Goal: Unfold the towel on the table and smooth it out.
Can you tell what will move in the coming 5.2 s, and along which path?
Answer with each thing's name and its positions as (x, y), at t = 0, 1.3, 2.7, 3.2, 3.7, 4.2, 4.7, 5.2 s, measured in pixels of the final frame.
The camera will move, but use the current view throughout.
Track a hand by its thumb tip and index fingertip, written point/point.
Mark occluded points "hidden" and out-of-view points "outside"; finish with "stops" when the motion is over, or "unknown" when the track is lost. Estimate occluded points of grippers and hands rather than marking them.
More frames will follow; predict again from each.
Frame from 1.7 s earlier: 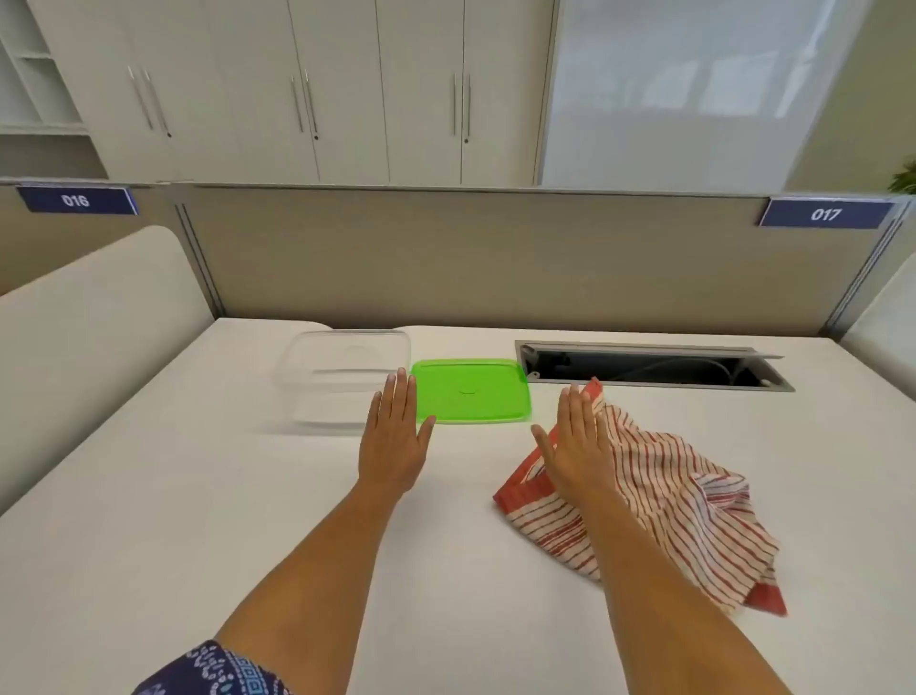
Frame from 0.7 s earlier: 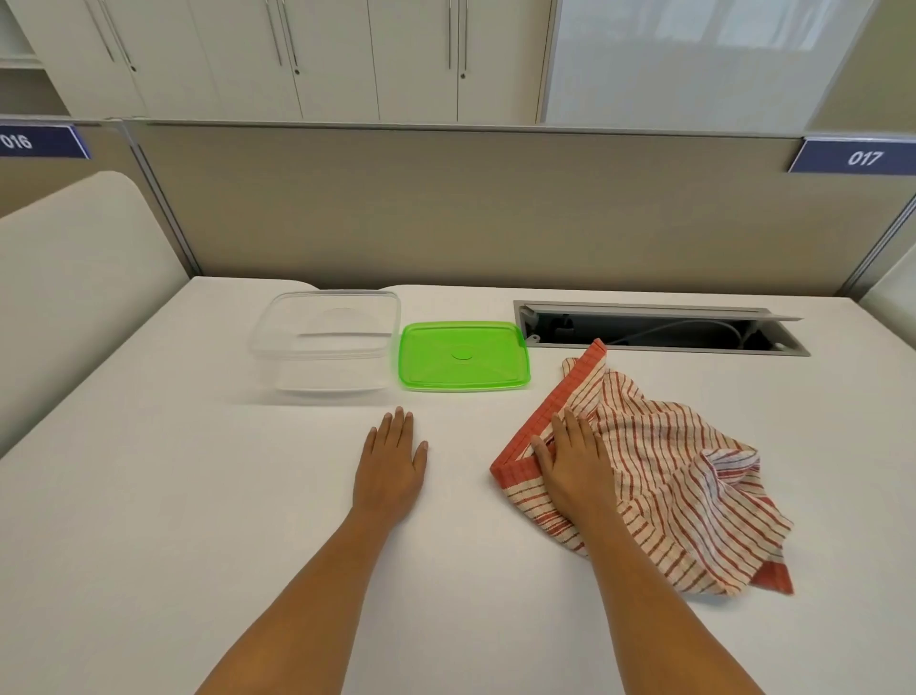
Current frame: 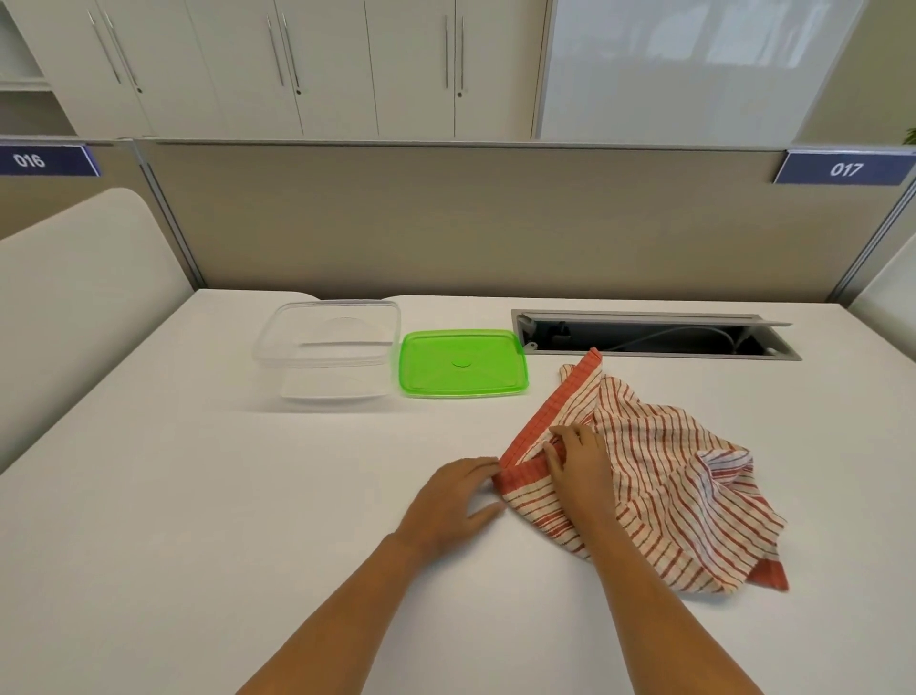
red and white striped towel: (653, 476) (636, 411) (509, 437) (505, 440) (507, 441) (508, 440) (528, 404) (574, 294)
left hand: (502, 500)/(502, 466) (547, 360)/(540, 353) (485, 251)/(497, 240) (493, 246)/(501, 238) (487, 237)/(502, 231) (505, 236)/(512, 222) (504, 281)/(503, 251) (536, 368)/(536, 355)
right hand: (550, 441)/(556, 429) (615, 259)/(652, 247) (528, 238)/(519, 221) (510, 239)/(507, 218) (516, 232)/(507, 209) (525, 232)/(513, 191) (585, 132)/(591, 113) outside

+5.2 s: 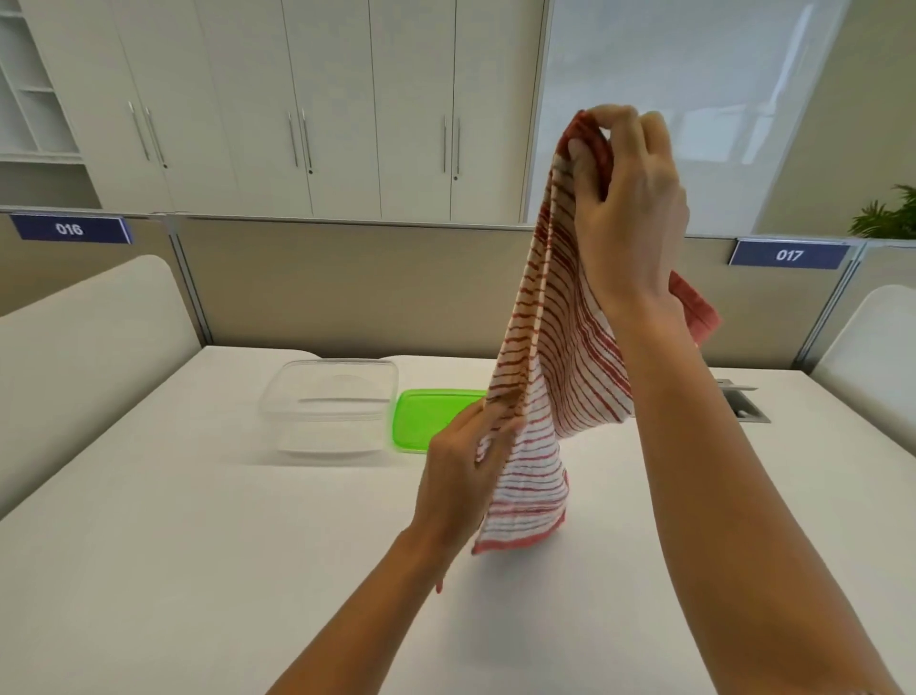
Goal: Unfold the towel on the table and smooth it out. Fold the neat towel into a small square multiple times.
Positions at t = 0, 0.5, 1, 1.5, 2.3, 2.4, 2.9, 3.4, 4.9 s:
red and white striped towel: (551, 358) (576, 376) (532, 399) (503, 515) (498, 546) (499, 545) (499, 549) (503, 547) (422, 516)
left hand: (520, 421)/(521, 410) (455, 452)/(446, 460) (329, 377)/(329, 375) (342, 429)/(345, 430) (350, 509)/(343, 516) (344, 504)/(339, 511) (334, 520)/(320, 510) (334, 523)/(331, 515) (391, 435)/(402, 434)
right hand: (584, 134)/(593, 122) (698, 141)/(702, 135) (736, 248)/(737, 258) (671, 390)/(670, 402) (642, 524)/(652, 526) (653, 519)/(656, 520) (659, 534)/(672, 532) (671, 523)/(673, 525) (395, 515)/(390, 482)

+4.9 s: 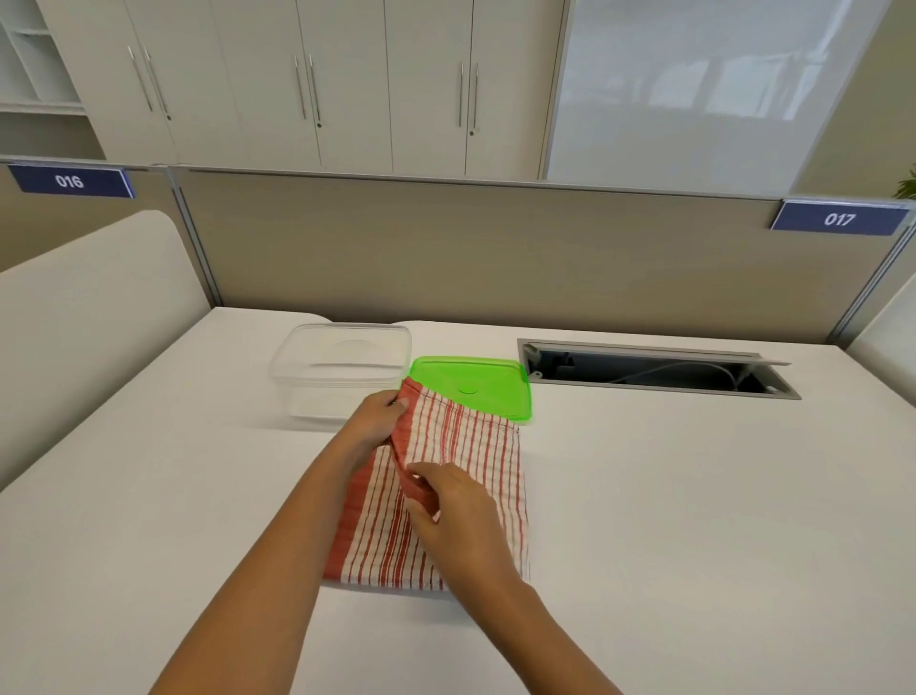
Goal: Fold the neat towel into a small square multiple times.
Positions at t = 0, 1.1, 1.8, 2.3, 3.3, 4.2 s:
red and white striped towel: (437, 487) (427, 509) (438, 507) (458, 516) (468, 504) (492, 418)
left hand: (404, 403)/(416, 403) (365, 452)/(369, 429) (368, 462)/(352, 459) (382, 481)/(368, 473) (462, 419)/(454, 363) (426, 346)/(437, 332)
right hand: (409, 487)/(404, 453) (470, 471)/(478, 434) (498, 473)/(501, 442) (519, 483)/(537, 469) (492, 422)/(484, 412) (586, 381)/(583, 373)

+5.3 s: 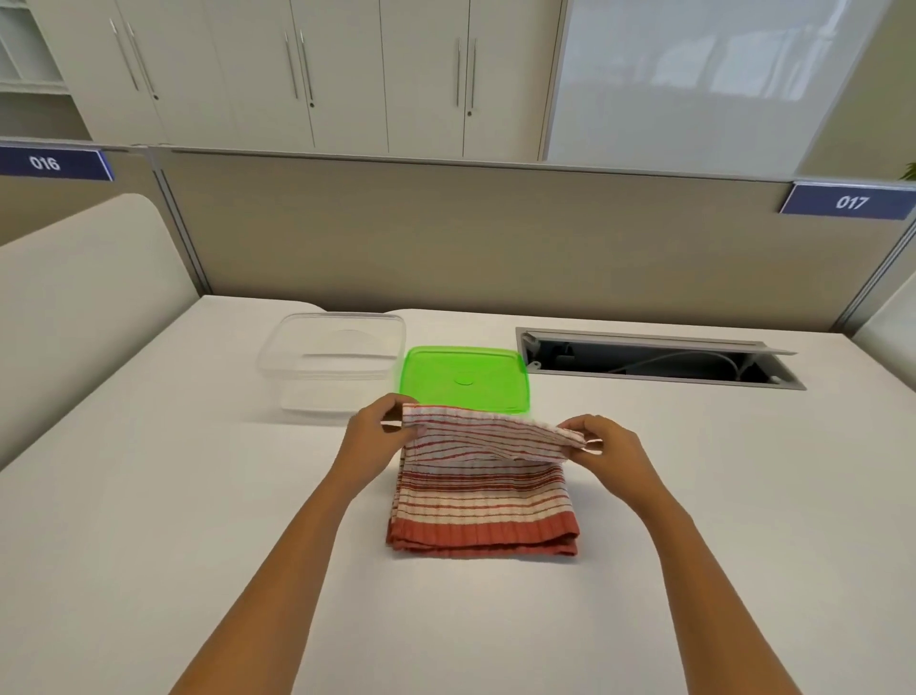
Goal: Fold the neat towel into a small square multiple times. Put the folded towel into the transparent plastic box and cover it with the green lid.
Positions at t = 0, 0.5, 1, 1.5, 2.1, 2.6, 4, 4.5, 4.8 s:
red and white striped towel: (484, 477) (483, 517) (482, 528) (482, 522) (484, 528) (485, 525) (407, 383) (352, 327) (340, 341)
left hand: (425, 430)/(419, 410) (390, 524)/(413, 504) (400, 535)/(406, 511) (398, 535)/(400, 516) (408, 494)/(409, 523) (421, 505)/(393, 478) (335, 378)/(341, 349) (292, 314)/(292, 298) (297, 328)/(295, 313)
right hand: (562, 449)/(558, 433) (584, 535)/(564, 513) (561, 549)/(545, 526) (543, 557)/(543, 534) (549, 537)/(555, 555) (550, 529)/(581, 504) (485, 392)/(475, 380) (412, 318)/(397, 309) (387, 330)/(379, 327)

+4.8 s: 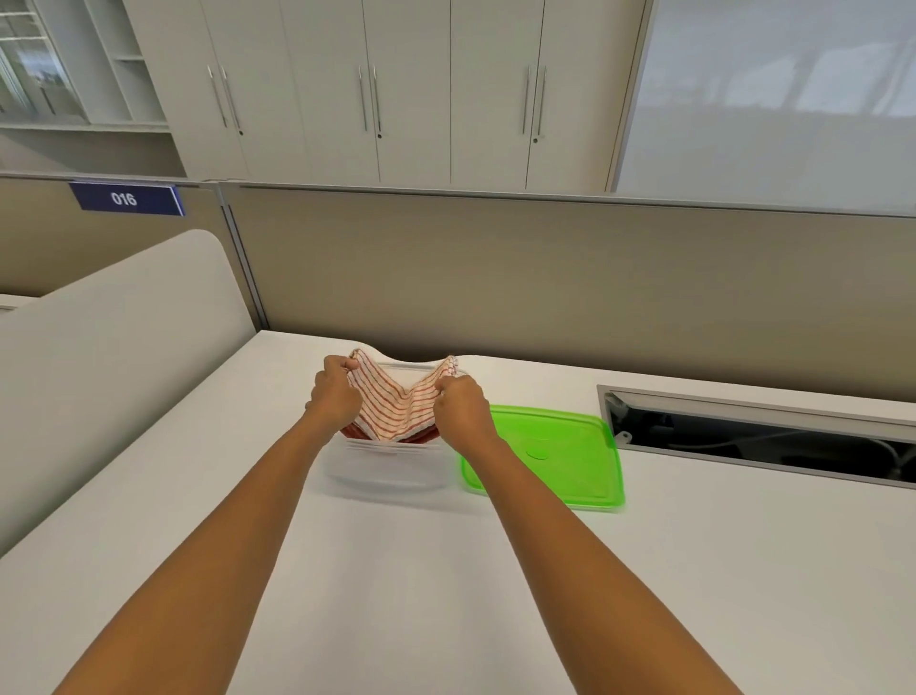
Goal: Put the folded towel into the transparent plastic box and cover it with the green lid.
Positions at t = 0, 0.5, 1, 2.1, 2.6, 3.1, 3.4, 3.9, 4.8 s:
red and white striped towel: (398, 407) (392, 424) (395, 435) stops
green plastic lid: (544, 454) (544, 454) (544, 454) (538, 407) (475, 390) (432, 403) (405, 403) (392, 408) (391, 406)
left hand: (351, 385)/(349, 366) (358, 410)/(353, 416) (364, 396)/(359, 394) (426, 363)/(443, 367) (385, 367)/(400, 380) (343, 391)/(354, 372) (316, 390)/(334, 386) (312, 396)/(328, 399) (336, 359)/(328, 367)
right hand: (451, 394)/(441, 387) (433, 409)/(423, 406) (507, 421)/(508, 413) (568, 363)/(564, 340) (555, 368)/(584, 341) (503, 416)/(527, 384) (468, 414)/(480, 393) (445, 409)/(473, 394) (466, 372)/(462, 382)

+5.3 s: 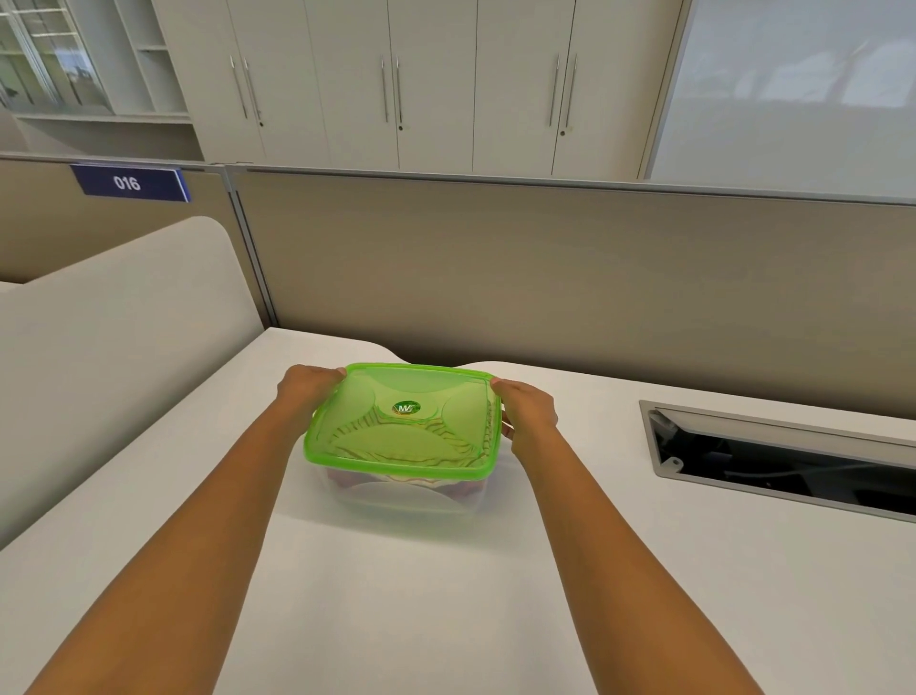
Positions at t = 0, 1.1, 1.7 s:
left hand: (347, 368)/(335, 375) (348, 369)/(338, 378) (326, 401)/(330, 401)
right hand: (489, 382)/(492, 385) (488, 388)/(491, 398) (493, 408)/(504, 410)

